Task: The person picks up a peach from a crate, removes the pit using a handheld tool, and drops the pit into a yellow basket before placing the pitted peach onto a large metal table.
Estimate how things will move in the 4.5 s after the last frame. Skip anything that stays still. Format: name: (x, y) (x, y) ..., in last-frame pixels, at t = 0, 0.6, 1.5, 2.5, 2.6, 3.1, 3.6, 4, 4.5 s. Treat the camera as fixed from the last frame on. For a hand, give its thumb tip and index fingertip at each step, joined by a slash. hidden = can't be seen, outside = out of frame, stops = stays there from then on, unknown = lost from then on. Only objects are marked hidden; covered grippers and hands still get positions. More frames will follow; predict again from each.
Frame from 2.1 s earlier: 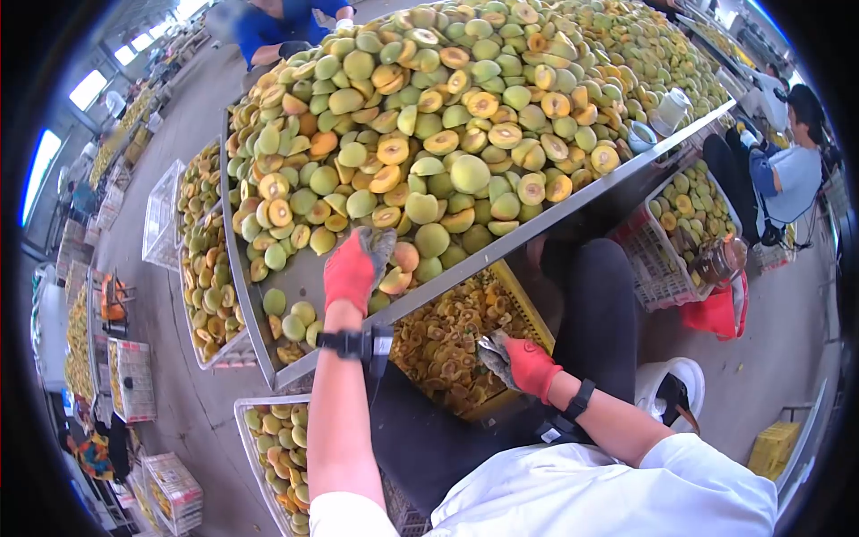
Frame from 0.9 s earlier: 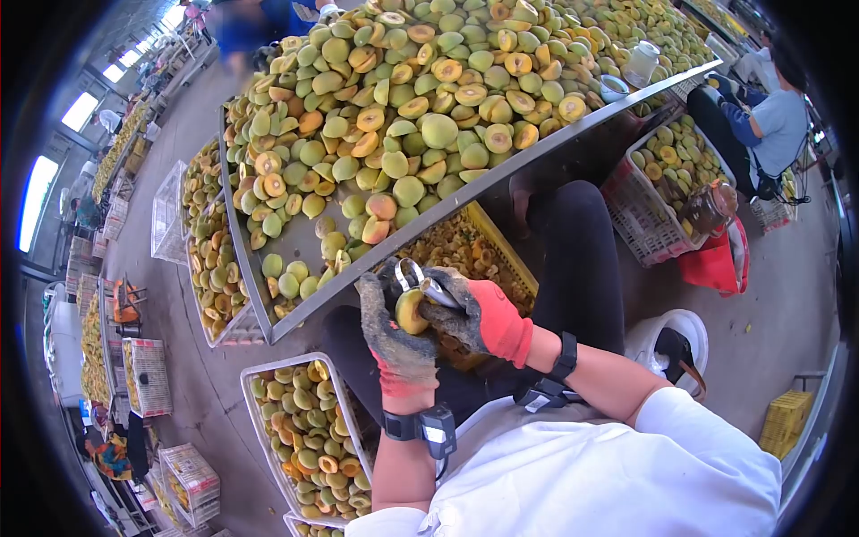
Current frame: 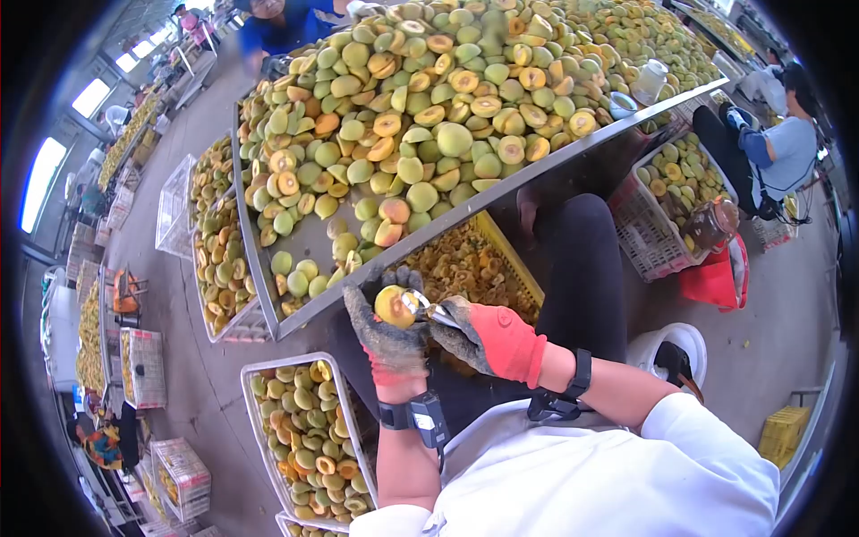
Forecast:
metal pitting tool: (421, 307) (429, 314) hidden (427, 335) (443, 321) (423, 275) (431, 305) (487, 266) (478, 287)
yellow-green peach half: (393, 306) (407, 311) hidden (402, 301) (384, 295) (410, 302) (399, 318) (307, 371) hidden
peach pit: hidden hidden hidden (414, 326) (433, 314) hidden hidden hidden hidden
left hand: (343, 292)/(373, 269) (362, 294)/(395, 284) (434, 308)/(391, 278) (363, 274)/(397, 279) (342, 278)/(375, 270) (399, 301)/(401, 280) (397, 318)/(389, 307) (308, 371)/(298, 368) (267, 374)/(240, 380)
right hand: (448, 336)/(450, 324) (458, 330)/(458, 324) (449, 349)/(448, 340) (443, 332)/(439, 352) (458, 330)/(457, 347) (431, 302)/(435, 304) (451, 328)/(449, 323) (500, 263)/(490, 277) (493, 276)/(479, 287)

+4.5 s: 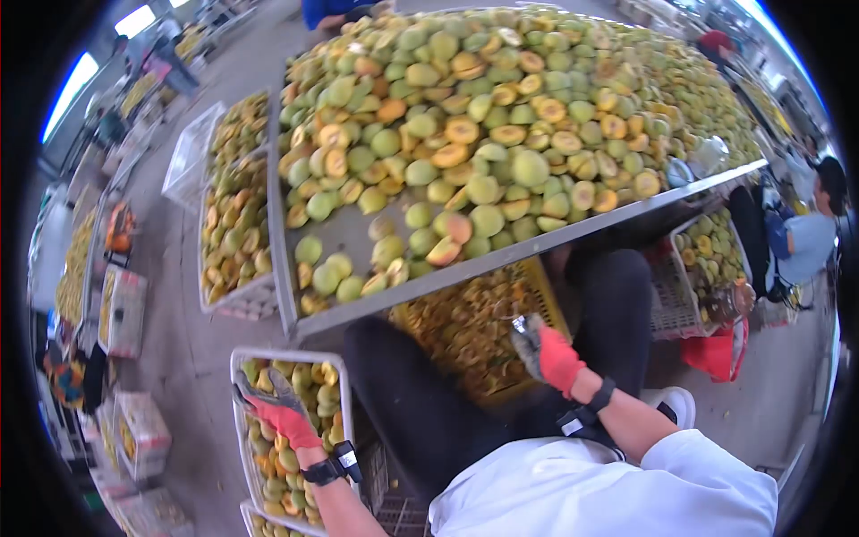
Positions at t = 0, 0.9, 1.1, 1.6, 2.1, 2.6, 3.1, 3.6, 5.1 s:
metal pitting tool: (519, 325) (505, 302) (484, 332) (481, 373) (485, 383) (495, 387) (495, 384) (507, 387) (505, 332)
yellow-green peach half: hidden (428, 249) (450, 323) (474, 360) (482, 365) (481, 356) (484, 349) (497, 355) (483, 344)
left hand: (273, 374)/(241, 374) (429, 235)/(436, 227) (405, 287)/(454, 293) (419, 332)/(474, 333) (446, 328)/(487, 344) (474, 332)/(483, 347) (483, 335)/(487, 338) (477, 317)/(512, 337) (488, 345)/(469, 325)
right hand: (537, 317)/(521, 325) (521, 333)/(516, 324) (502, 360)/(499, 353) (500, 380)/(485, 391) (505, 381)/(484, 404) (500, 380)/(486, 397) (499, 401)/(484, 406) (526, 420)/(502, 411) (525, 333)/(509, 343)

